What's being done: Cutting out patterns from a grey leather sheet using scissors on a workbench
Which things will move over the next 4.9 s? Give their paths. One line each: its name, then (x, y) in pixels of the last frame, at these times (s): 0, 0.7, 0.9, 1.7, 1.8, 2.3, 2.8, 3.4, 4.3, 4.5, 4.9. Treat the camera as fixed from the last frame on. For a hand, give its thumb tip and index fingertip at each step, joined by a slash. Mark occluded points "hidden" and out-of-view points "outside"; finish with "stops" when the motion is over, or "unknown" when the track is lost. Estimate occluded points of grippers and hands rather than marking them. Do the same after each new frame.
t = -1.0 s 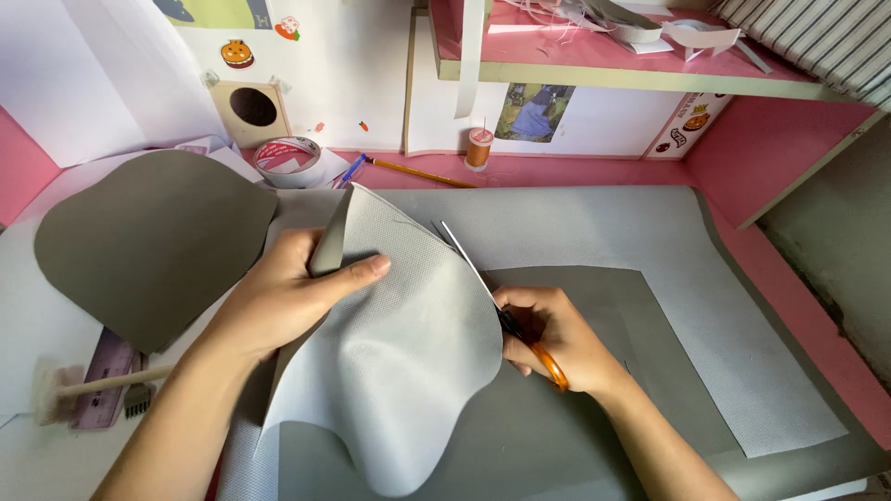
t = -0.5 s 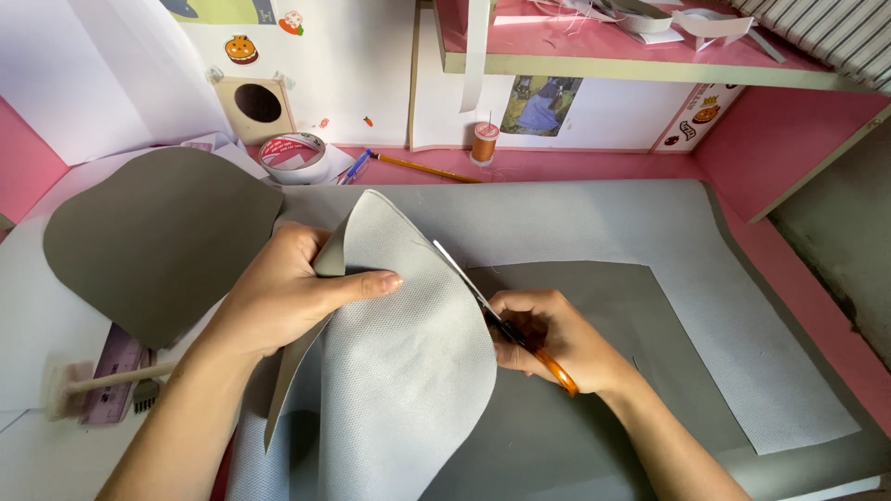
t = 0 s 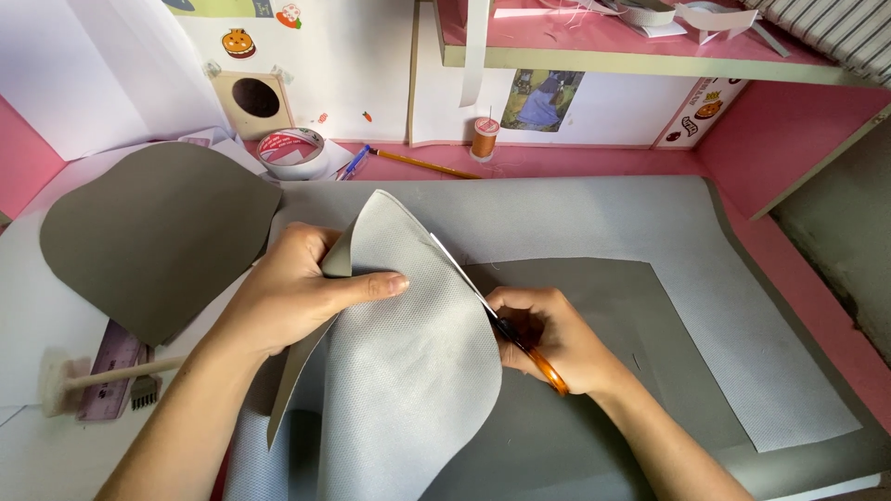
curved grey leather piece with pale textured backing: (398, 348) (400, 350) (397, 350) (390, 347) (389, 347) (401, 352) (409, 365) (406, 365) (427, 374) stops
left hand: (395, 294)/(387, 286) (392, 293)/(377, 297) (397, 288)/(382, 292) (399, 288)/(370, 295) (400, 286)/(375, 292) (417, 302)/(396, 297) (430, 313)/(418, 306) (430, 312)/(418, 305) (436, 274)/(408, 304) (441, 278)/(411, 301) (436, 280)/(410, 309)

